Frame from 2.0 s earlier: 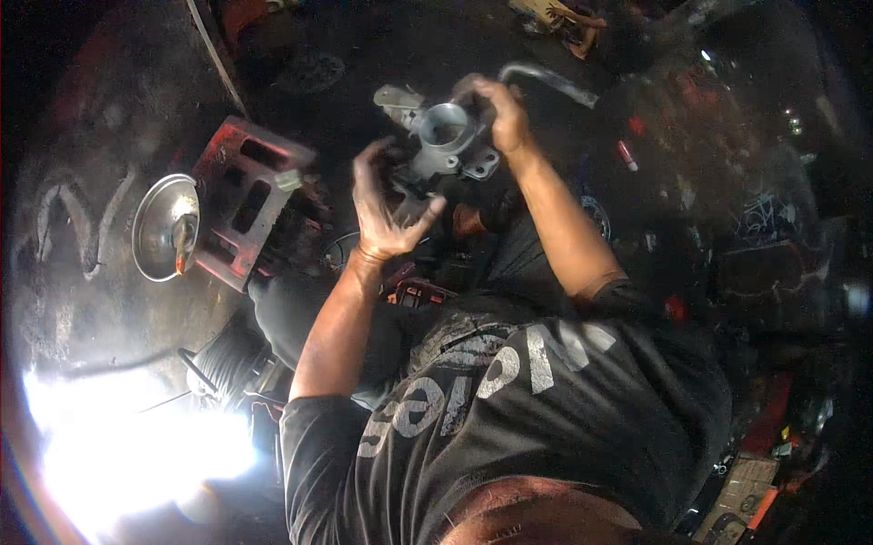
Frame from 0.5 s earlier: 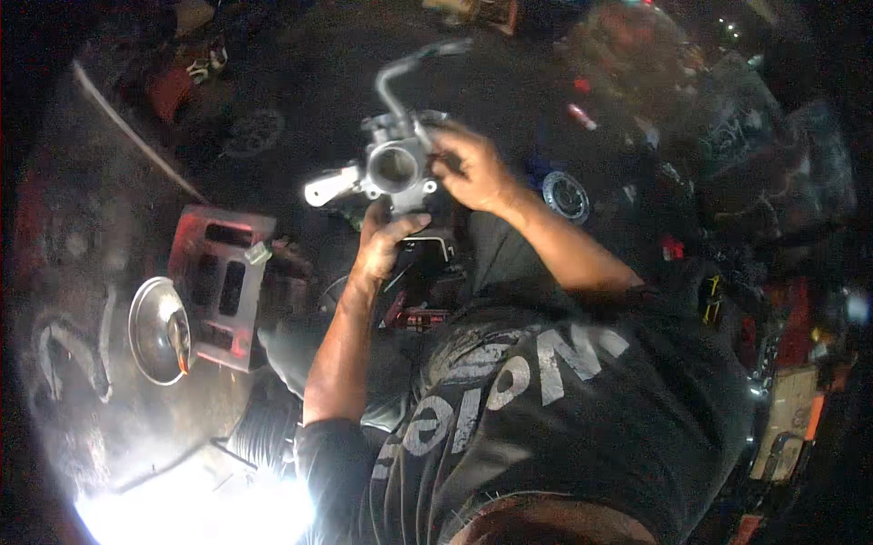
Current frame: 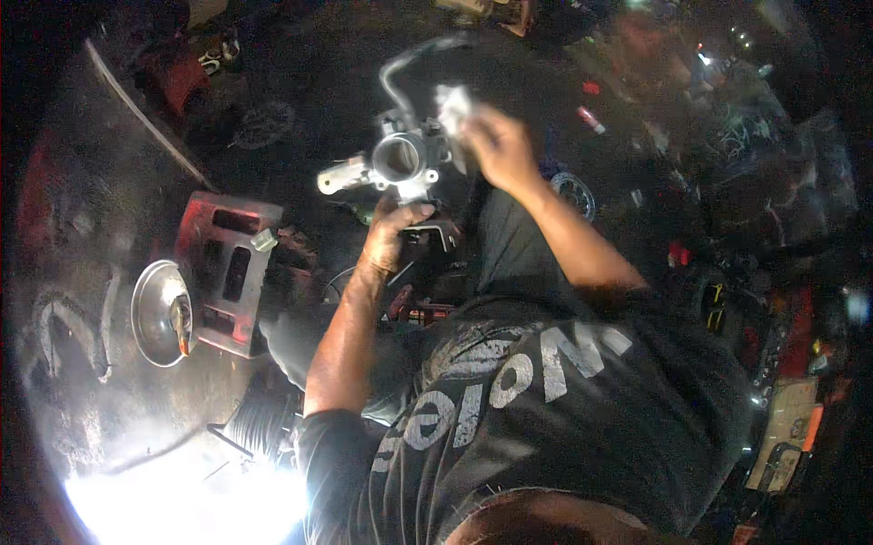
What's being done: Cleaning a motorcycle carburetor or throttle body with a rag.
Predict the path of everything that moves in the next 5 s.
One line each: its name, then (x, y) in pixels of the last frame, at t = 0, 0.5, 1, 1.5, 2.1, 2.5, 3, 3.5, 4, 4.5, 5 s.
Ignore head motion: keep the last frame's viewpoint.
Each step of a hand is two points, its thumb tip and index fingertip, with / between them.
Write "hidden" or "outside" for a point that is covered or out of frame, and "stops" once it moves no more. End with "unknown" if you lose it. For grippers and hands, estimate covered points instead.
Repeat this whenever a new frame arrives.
metal throttle body with hose: (401, 161) (372, 157) (336, 167) (344, 176) (350, 174) (353, 175) (350, 176) (362, 173) (365, 166) (355, 167) (365, 179)
pink and white rag: (454, 112) (413, 112) (518, 196) (771, 232) (794, 189) hidden hidden hidden (497, 227) (372, 162) (419, 184)
left hand: (426, 208)/(419, 184) (408, 200)/(411, 182) (370, 199)/(388, 204) (374, 202)/(388, 206) (385, 202)/(385, 193) (389, 202)/(389, 196) (385, 206)/(393, 198) (397, 209)/(388, 190) (394, 196)/(363, 177) (386, 201)/(369, 179) (380, 210)/(348, 198)
right hand: (458, 132)/(452, 127) (421, 154)/(408, 151) (506, 152)/(509, 177) (593, 208)/(566, 185) (608, 156)/(581, 137) (599, 147)/(571, 131) (590, 112)/(566, 101) (598, 88)/(575, 80) (502, 179)/(481, 188) (382, 168)/(380, 152) (414, 164)/(413, 150)

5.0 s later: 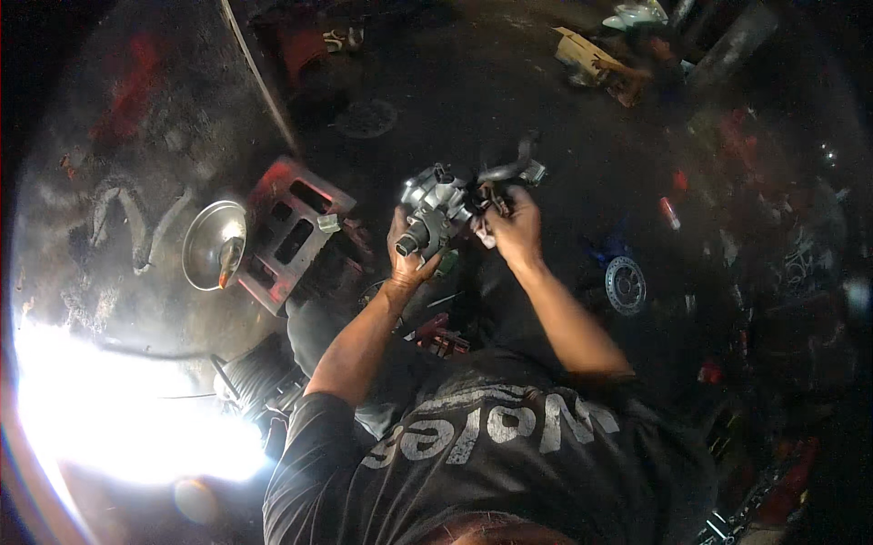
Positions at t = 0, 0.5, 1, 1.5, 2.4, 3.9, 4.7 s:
metal throttle body with hose: (439, 207) (446, 217) (441, 216) (424, 217) (434, 201) (430, 186) (438, 187)
pink and white rag: (484, 229) (484, 176) (446, 195) (432, 186) (431, 193) (504, 240) (469, 194)
left hand: (442, 239)/(419, 218) (437, 240)/(422, 206) (434, 232)/(416, 204) (444, 241)/(433, 213) (445, 236)/(444, 214) (437, 220)/(448, 218) (450, 226)/(446, 208)
right hand: (486, 209)/(489, 196) (478, 210)/(468, 188) (473, 210)/(462, 198) (457, 216)/(445, 206) (454, 198)/(438, 181) (546, 240)/(530, 234) (456, 234)/(448, 207)

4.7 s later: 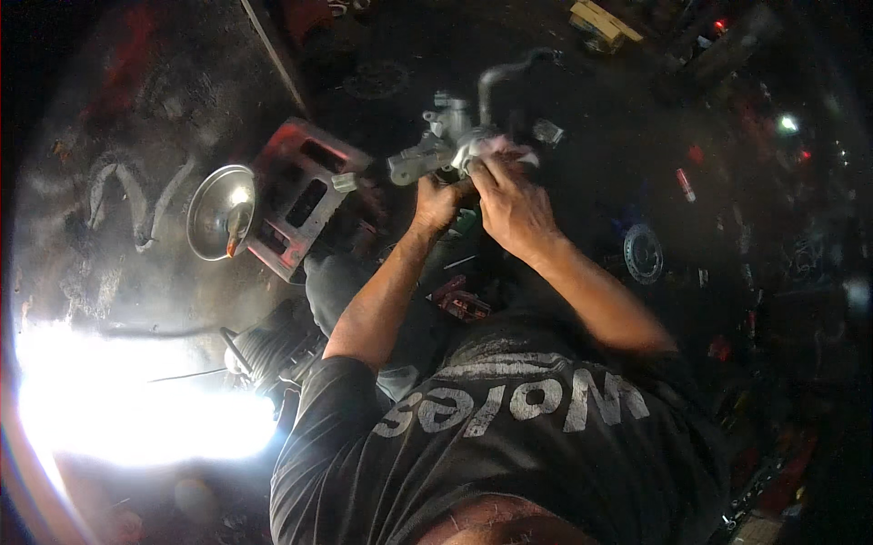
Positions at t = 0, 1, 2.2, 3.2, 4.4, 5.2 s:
metal throttle body with hose: (462, 142) (454, 152) (472, 131) (442, 137) stops
pink and white rag: (499, 149) (479, 171) (533, 140) (542, 189) (518, 195) (470, 221)
left hand: (476, 183)/(471, 164) (468, 188)/(466, 172) (488, 169)/(485, 149) (446, 174)/(486, 162) (456, 180)/(469, 164) (457, 172)/(454, 159)
right hand: (485, 190)/(477, 162) (480, 190)/(474, 178) (538, 160)/(536, 146) (569, 166)/(561, 165) (524, 165)/(524, 176) (574, 172)/(572, 176)

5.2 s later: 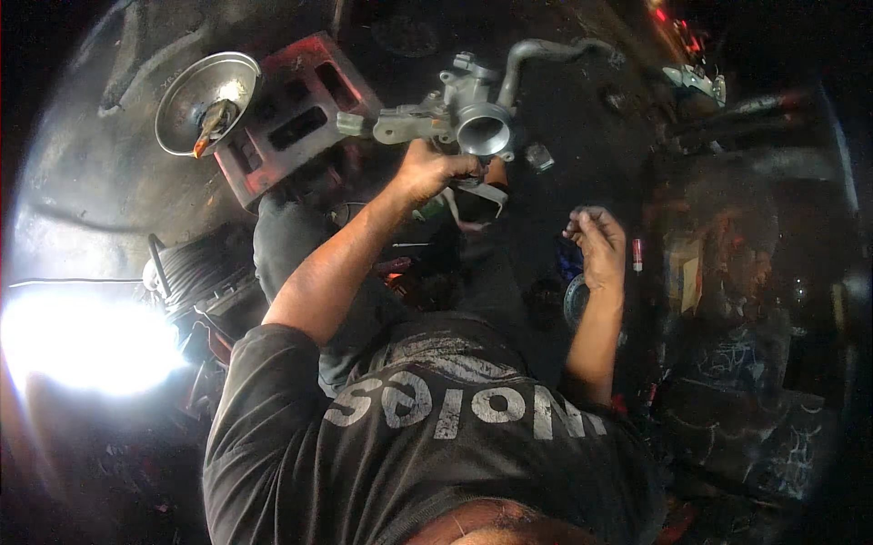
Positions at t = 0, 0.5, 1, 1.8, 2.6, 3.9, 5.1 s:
metal throttle body with hose: (475, 125) (484, 132) (488, 142) (499, 140) (493, 146) (489, 142) (469, 138)
pink and white rag: (467, 218) hidden hidden (486, 217) (502, 206) hidden hidden
left hand: (478, 167)/(478, 152) (476, 168)/(462, 145) (481, 175)/(468, 166) (480, 169)/(491, 182) (470, 183)/(496, 199) (475, 166)/(480, 169) (455, 146)/(459, 152)
right hand: (578, 215)/(574, 217) (519, 194)/(524, 162) (523, 197)/(510, 158) (559, 198)/(558, 166) (523, 204)/(513, 196) (344, 122)/(347, 108) (326, 127)/(322, 113)

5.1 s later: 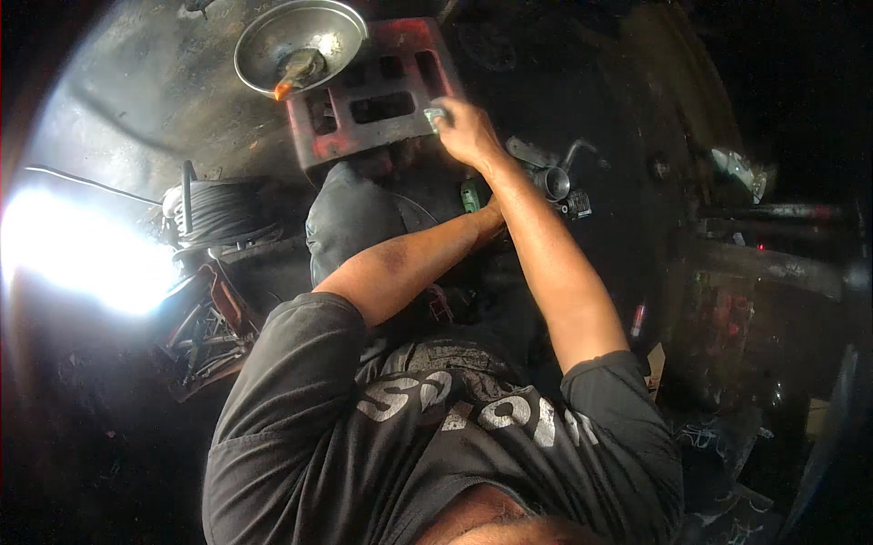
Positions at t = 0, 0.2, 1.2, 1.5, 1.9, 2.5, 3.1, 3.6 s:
metal throttle body with hose: (550, 184) (562, 195) (561, 212) (583, 205) (573, 189) (575, 182) (579, 179) (570, 165)
left hand: (536, 186)/(535, 192) (544, 198)/(547, 207) (550, 219)/(557, 225) (555, 210)/(559, 210) (558, 221)/(564, 212) (559, 217)/(561, 194) (561, 212)/(563, 189) (566, 200)/(570, 193)
right hand: (436, 119)/(435, 105) (465, 124)/(470, 109) (480, 134)/(480, 125) (518, 145)/(519, 127) (584, 242)/(597, 208) (565, 246)/(578, 208) (570, 241)/(588, 205) (560, 245)/(576, 219)

